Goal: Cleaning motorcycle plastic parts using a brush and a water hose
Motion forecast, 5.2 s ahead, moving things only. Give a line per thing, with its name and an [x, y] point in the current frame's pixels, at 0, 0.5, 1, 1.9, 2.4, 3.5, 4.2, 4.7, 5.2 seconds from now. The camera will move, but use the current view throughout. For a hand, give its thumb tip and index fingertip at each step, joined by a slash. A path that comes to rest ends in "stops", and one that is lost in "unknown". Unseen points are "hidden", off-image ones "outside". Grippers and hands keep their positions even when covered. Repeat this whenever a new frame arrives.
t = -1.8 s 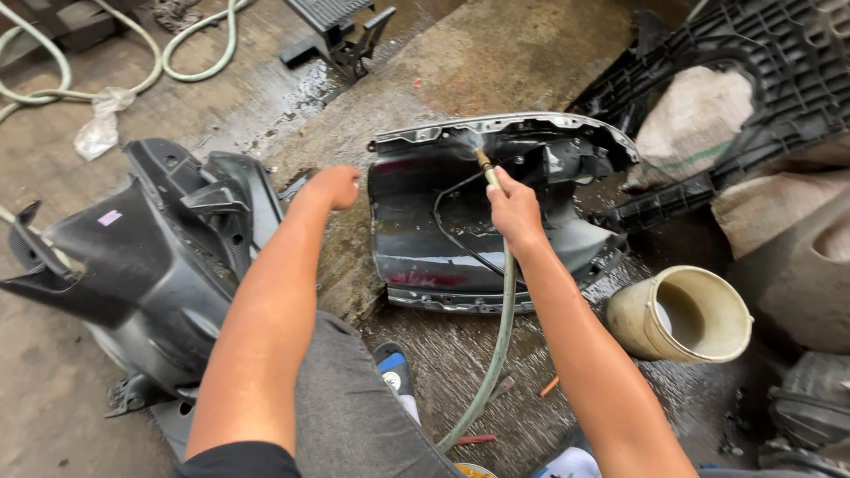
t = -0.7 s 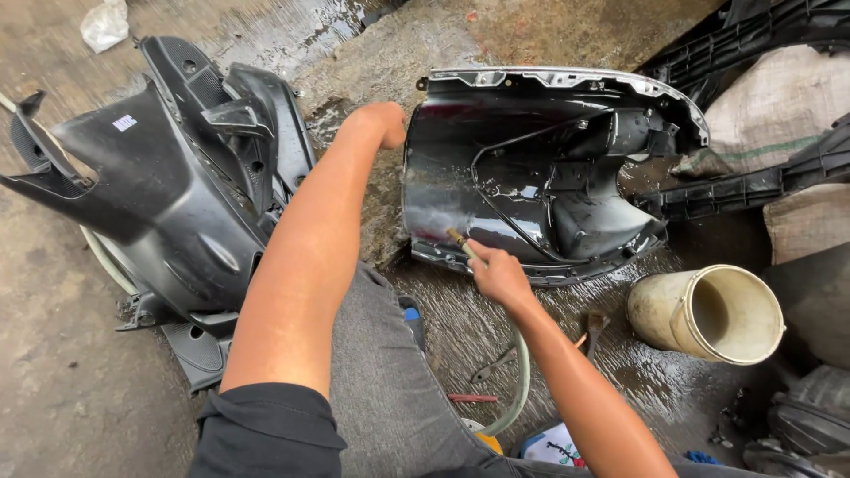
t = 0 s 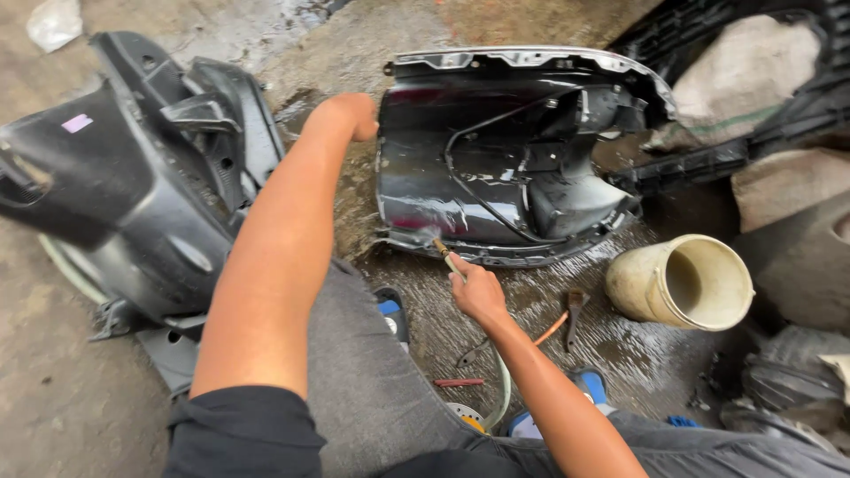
silver and black motorcycle fairing with red pattern: [511, 157] [511, 157] [511, 157] [511, 157] [511, 157] [513, 164] [557, 161] [571, 173] [552, 173]
pale green water hose with brass nozzle: [452, 262] [569, 285] [624, 263] [619, 216] [504, 195] [559, 222] [525, 241] [562, 267] [547, 265]
left hand: [375, 129]/[363, 123] [388, 139]/[383, 123] [382, 145]/[380, 126] [408, 150]/[404, 130] [426, 163]/[428, 146] [449, 106]/[455, 53] [483, 96]/[511, 67] [502, 108]/[520, 96] [498, 122]/[521, 92]
right hand: [453, 279]/[450, 258] [561, 293]/[567, 276] [617, 273]/[626, 262] [602, 227]/[617, 214] [498, 216]/[507, 194] [551, 235]/[561, 223] [519, 251]/[528, 241] [552, 275]/[562, 272] [542, 277]/[547, 270]

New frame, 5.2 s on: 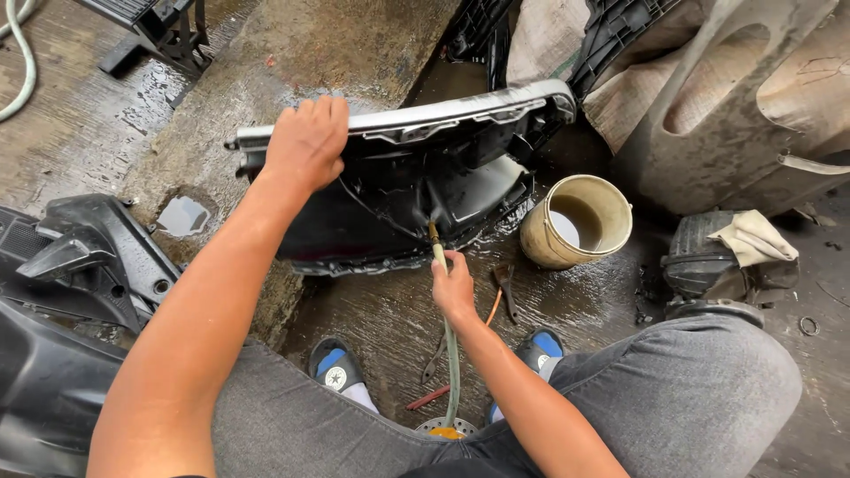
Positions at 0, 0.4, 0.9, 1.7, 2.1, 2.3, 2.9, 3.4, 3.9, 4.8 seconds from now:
silver and black motorcycle fairing with red pattern: [398, 173] [393, 142] [411, 114] [426, 120] [432, 116] [428, 116] [411, 130] [373, 121] [362, 149] [365, 180]
pale green water hose with brass nozzle: [438, 252] [439, 252] [430, 246] [419, 247] [478, 267] stops
left hand: [327, 147]/[330, 116] [328, 86]/[332, 83] [380, 57]/[375, 60] [350, 130]/[365, 104] [381, 103]/[296, 72] [385, 115]/[317, 100] [361, 135]/[293, 125] [288, 179]/[236, 165] [276, 218]/[243, 206] [288, 248]/[270, 263]
right hand: [437, 265]/[443, 256] [439, 264]/[445, 255] [432, 259]/[438, 248] [420, 260]/[424, 257] [481, 279]/[488, 272] [542, 232]/[541, 235] [516, 101]/[526, 120] [473, 109]/[461, 126] [441, 156]/[437, 171] [435, 216]/[430, 227]

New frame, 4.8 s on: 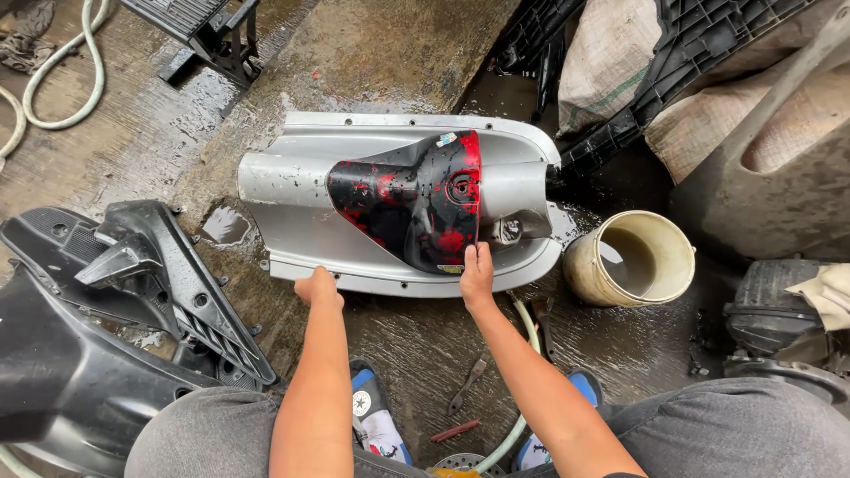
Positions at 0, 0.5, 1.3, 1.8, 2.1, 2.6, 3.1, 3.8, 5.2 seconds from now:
silver and black motorcycle fairing with red pattern: [401, 202] [401, 203] [401, 203] [401, 203] [401, 203] [401, 203] [401, 203] [401, 203] [385, 211]
pale green water hose with brass nozzle: [523, 313] [523, 313] [488, 355] [425, 302] [510, 317] [456, 347] [443, 345] [441, 341] [448, 346]
left hand: [321, 266]/[303, 279] [337, 258]/[305, 277] [423, 274]/[427, 266] [408, 259]/[406, 252] [451, 281]/[447, 284] [469, 299]/[457, 307] [442, 307]/[427, 315] [437, 316]/[426, 321] [328, 282]/[326, 292]
right hand: [471, 245]/[466, 257] [503, 290]/[518, 281] [516, 364]/[519, 361] [452, 293]/[460, 292] [509, 316]/[519, 319] [465, 355]/[476, 365] [455, 351]/[465, 361] [451, 353]/[462, 360] [454, 260]/[453, 260]

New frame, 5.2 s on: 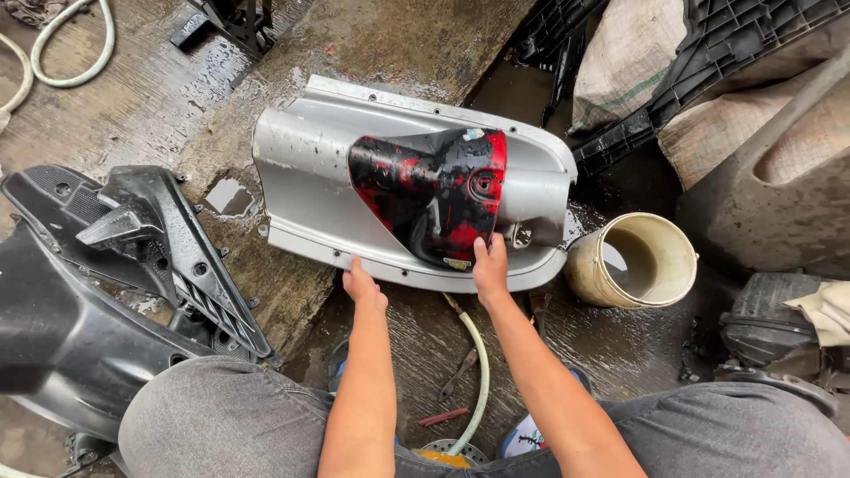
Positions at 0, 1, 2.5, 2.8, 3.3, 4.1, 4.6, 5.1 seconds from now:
silver and black motorcycle fairing with red pattern: [414, 186] [424, 126] [416, 197] [437, 199] [424, 204] stops
left hand: [354, 250]/[350, 260] [323, 93]/[330, 93] [363, 108]/[358, 126] [413, 186]/[400, 176] [435, 229]/[418, 215] [469, 238]/[469, 210] [451, 228]/[447, 204] [446, 225]/[445, 200]
right hand: [479, 238]/[478, 238] [535, 72]/[543, 95] [442, 135]/[423, 113] [465, 125]/[447, 105] [477, 99]/[483, 95] [654, 281]/[648, 264] [624, 295]/[616, 286] [642, 262]/[626, 245]

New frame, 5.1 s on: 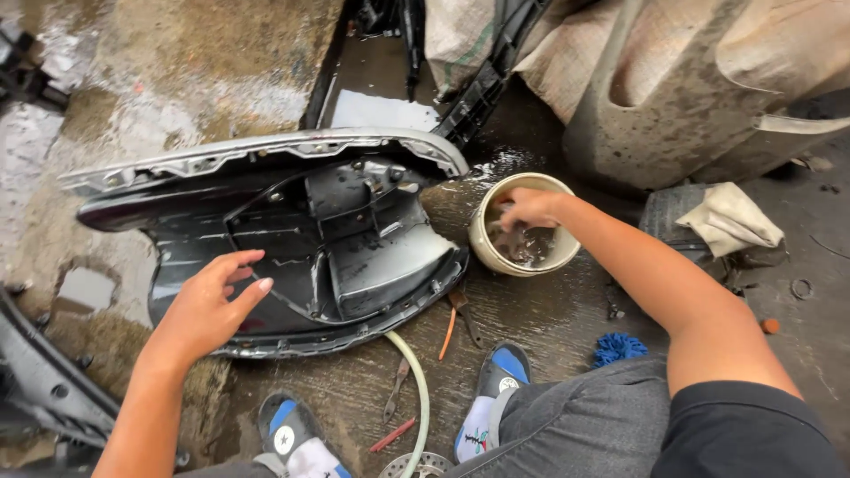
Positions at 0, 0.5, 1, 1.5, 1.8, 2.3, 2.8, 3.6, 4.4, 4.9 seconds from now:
small wet purplish-grey rag: [511, 239] [537, 251] [492, 199] [337, 276] [327, 260] [327, 280] [328, 263] [336, 244] [394, 236] [395, 233]
left hand: [263, 290]/[258, 258] [252, 302]/[245, 272] [315, 321]/[294, 268] [321, 316]/[292, 269] [326, 316]/[292, 270] [322, 318]/[291, 269] [325, 316]/[295, 270] [326, 322]/[297, 269] [326, 314]/[298, 269] [326, 314]/[299, 269]
right hand: [508, 229]/[494, 213] [528, 263]/[531, 252] [492, 217]/[484, 207] [346, 291]/[335, 272] [335, 270]/[322, 263] [341, 287]/[323, 284] [332, 271]/[322, 265] [336, 247]/[334, 250] [397, 239]/[391, 238] [397, 240]/[392, 239]

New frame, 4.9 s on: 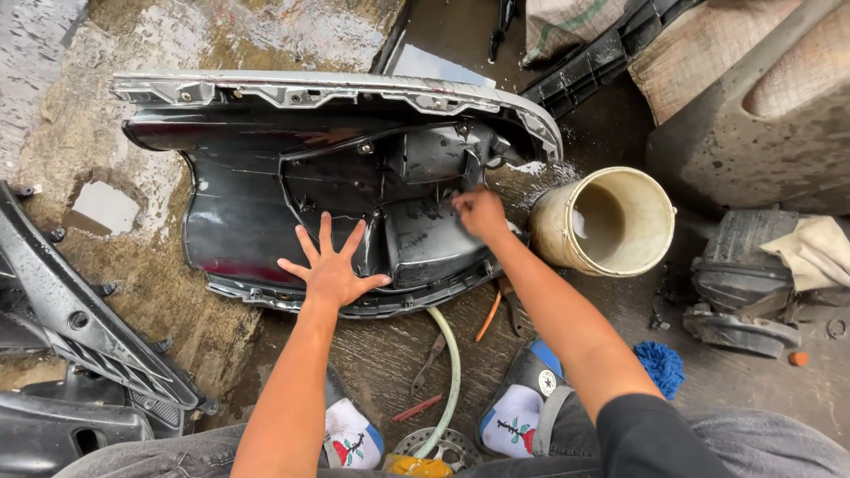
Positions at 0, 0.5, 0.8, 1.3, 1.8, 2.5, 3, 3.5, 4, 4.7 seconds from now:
small wet purplish-grey rag: [457, 200] [473, 208] [452, 217] [463, 202] [481, 181] [487, 199] [472, 208] [473, 220] [455, 223] [490, 215]
left hand: [385, 278]/[360, 224] [389, 277]/[362, 224] [390, 275]/[361, 222] [394, 278]/[362, 224] [393, 278]/[362, 223] [396, 278]/[366, 224] [396, 275]/[363, 222] stops
right hand: [458, 209]/[452, 205] [472, 213]/[465, 211] [455, 226]/[449, 221] [463, 206]/[460, 200] [469, 186]/[477, 181] [488, 207]/[479, 201] [466, 217]/[463, 206] [465, 228]/[466, 207] [451, 228]/[449, 210] [488, 213]/[503, 218]

